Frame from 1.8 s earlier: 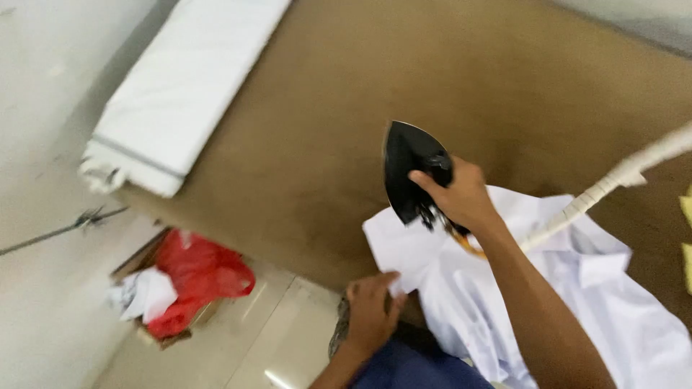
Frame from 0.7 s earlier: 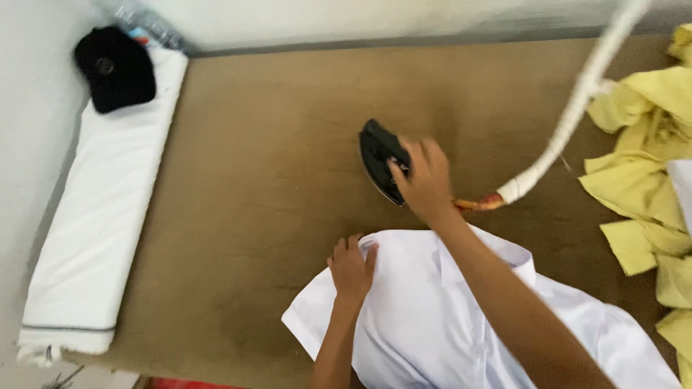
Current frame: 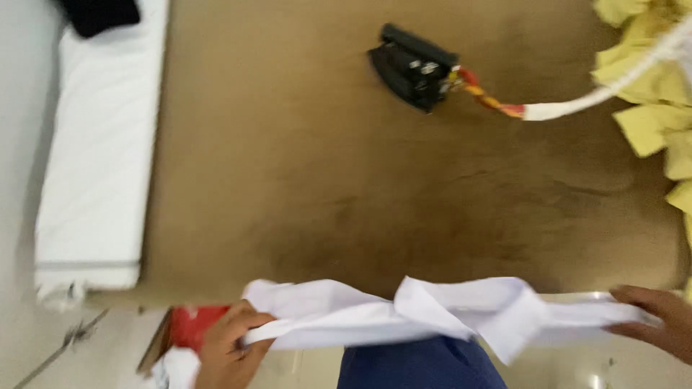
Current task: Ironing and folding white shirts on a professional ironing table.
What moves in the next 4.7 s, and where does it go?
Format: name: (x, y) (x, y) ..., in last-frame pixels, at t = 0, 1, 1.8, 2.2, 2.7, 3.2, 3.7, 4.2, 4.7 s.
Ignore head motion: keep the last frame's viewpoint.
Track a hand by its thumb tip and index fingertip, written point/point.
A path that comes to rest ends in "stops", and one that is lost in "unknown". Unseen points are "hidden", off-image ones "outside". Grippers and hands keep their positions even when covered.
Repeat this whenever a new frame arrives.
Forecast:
black steam iron: (414, 70) (414, 70) (414, 70) (414, 70) (414, 70) (399, 78) (366, 128) (406, 178) (416, 205)
white short-sleeved shirt: (432, 313) (392, 223) (395, 224) (383, 214) (379, 192) (380, 189) (372, 203) (372, 214) (372, 209)
left hand: (274, 333)/(276, 323) (252, 263)/(217, 260) (274, 299)/(267, 298) (305, 171)/(307, 171) (352, 160)/(346, 138) (347, 144)/(340, 136) (339, 153)/(321, 132) (379, 162)/(377, 150) (376, 147)/(370, 152)
right hand: (609, 327)/(611, 291) (573, 231)/(578, 248) (513, 282)/(532, 278) (437, 162)/(441, 146) (401, 147)/(402, 129) (385, 66)/(410, 62) (339, 116)/(363, 114) (398, 160)/(416, 159) (395, 185)/(414, 183)

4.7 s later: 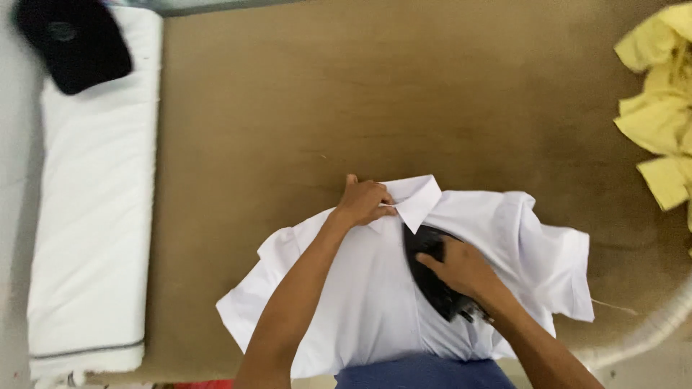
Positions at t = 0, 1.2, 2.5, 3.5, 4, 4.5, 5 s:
black steam iron: (438, 270) (589, 141) (589, 141) (529, 226) (553, 282) (473, 309) (488, 322)
white short-sleeved shirt: (395, 281) (379, 207) (385, 197) (396, 202) (388, 197) (379, 197) (378, 198)
left hand: (394, 211)/(386, 214) (253, 114)/(238, 116) (526, 132)/(513, 127) (557, 321)/(550, 296) (430, 292)/(423, 299) (386, 301)/(390, 316) (386, 329)/(377, 329)
right hand: (419, 256)/(436, 248) (475, 82)/(488, 69) (524, 294)/(518, 287) (507, 204)/(520, 205) (526, 277)/(539, 267) (447, 323)/(450, 291) (458, 339)/(469, 318)

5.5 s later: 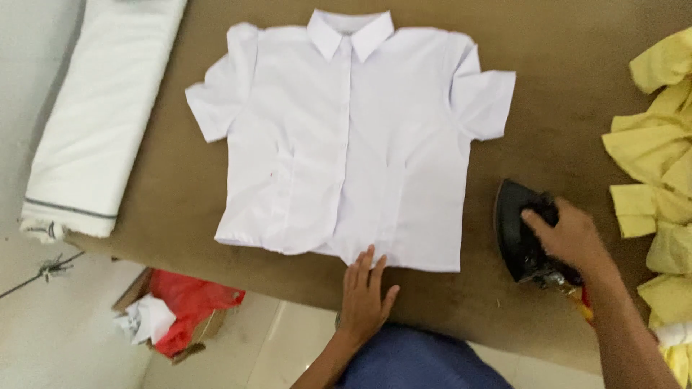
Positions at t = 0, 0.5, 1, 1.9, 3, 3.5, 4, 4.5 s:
black steam iron: (530, 234) (393, 192) (373, 272) (348, 161) (305, 252) (311, 260) (288, 252) (254, 242)
white short-sleeved shirt: (346, 146) (346, 146) (338, 145) (343, 145) (331, 140) (337, 144) (329, 144) (328, 143)
left hand: (397, 286)/(384, 257) (390, 304)/(388, 264) (317, 238)/(327, 229) (323, 248)/(324, 241) (223, 226)/(217, 227) (228, 225)/(219, 227) (212, 225)/(200, 217) (207, 223)/(194, 209)
right hand: (527, 213)/(542, 212) (372, 161)/(397, 161) (347, 250)/(368, 255) (320, 131)/(338, 144) (267, 265)/(284, 260) (268, 265)/(295, 250) (243, 259)/(272, 244) (198, 247)/(233, 228)

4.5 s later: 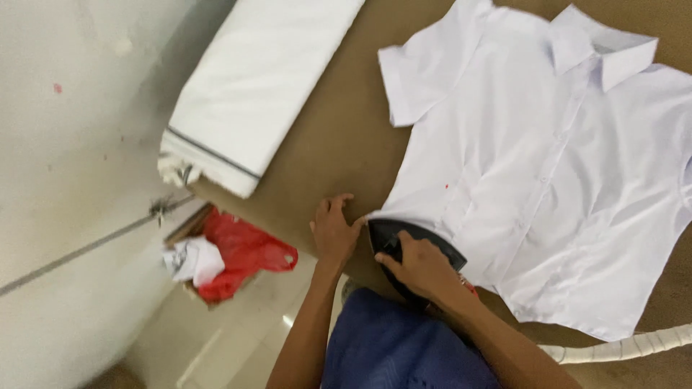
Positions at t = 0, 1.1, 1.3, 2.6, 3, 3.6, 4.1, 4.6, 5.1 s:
black steam iron: (416, 257) (404, 170) (385, 222) (580, 293) (602, 300) (684, 341) outside stops
white short-sleeved shirt: (546, 178) (549, 173) (542, 180) (542, 180) (542, 180) (542, 180) (537, 194) (470, 290) (486, 345)
left hand: (364, 219)/(350, 198) (369, 225)/(368, 231) (333, 204)/(328, 208) (544, 176)/(550, 161) (620, 222)/(630, 192) (442, 238)/(429, 219) (378, 224)/(367, 221) (379, 239)/(376, 223) (479, 263)/(493, 257)
right hand: (378, 256)/(403, 237) (378, 150)/(394, 161) (345, 213)/(366, 215) (565, 263)/(558, 267) (569, 262)/(563, 266) (678, 308)/(684, 341) (605, 317)/(604, 324) (566, 308)/(587, 296) outside

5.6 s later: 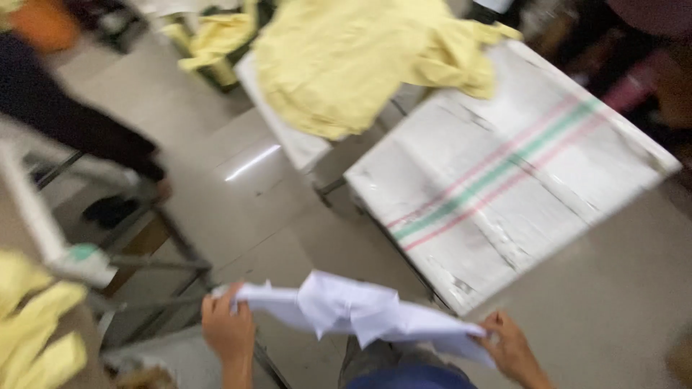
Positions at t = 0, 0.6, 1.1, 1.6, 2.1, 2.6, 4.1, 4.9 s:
black steam iron: (30, 286) (30, 286) (30, 286) (30, 286) (97, 240) outside stops
white short-sleeved shirt: (351, 311) (566, 233) (566, 233) hidden hidden hidden hidden hidden
white short-sleeved shirt: (34, 157) (34, 157) (34, 157) (34, 157) (71, 90) (184, 240) outside (92, 351)
left hand: (239, 301)/(239, 283) (558, 182)/(561, 131) (340, 276)/(334, 251) (299, 268)/(283, 257) (122, 213)/(112, 203) (52, 253)/(34, 254) outside outside
right hand: (472, 337)/(477, 334) (644, 279)/outside (477, 378)/(504, 367) (396, 245)/(406, 233) (155, 107)/(135, 77) (217, 306)/(216, 313) outside/(151, 387) (138, 358)/(144, 348)

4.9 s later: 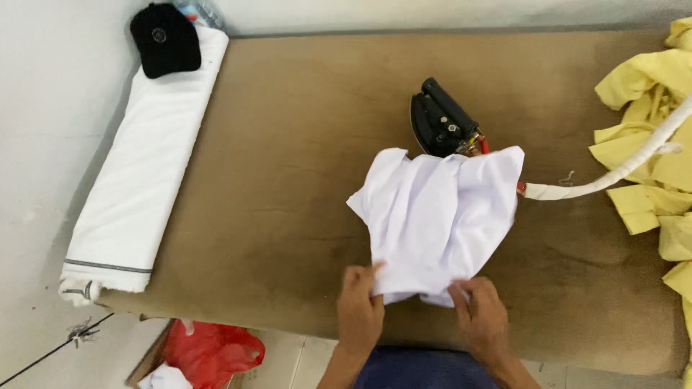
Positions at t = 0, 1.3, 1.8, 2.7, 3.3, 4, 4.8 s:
white short-sleeved shirt: (438, 221) (436, 237) (427, 239) outside (367, 297) (356, 274) (370, 262)
left hand: (372, 291)/(382, 262) (426, 288)/(411, 283) (376, 303)/(376, 304) unknown
right hand: (452, 290)/(456, 287) (460, 282)/(464, 290) (480, 315)/(489, 327) outside (467, 291)/(477, 287) (442, 264)/(455, 243) (451, 225)/(458, 224)

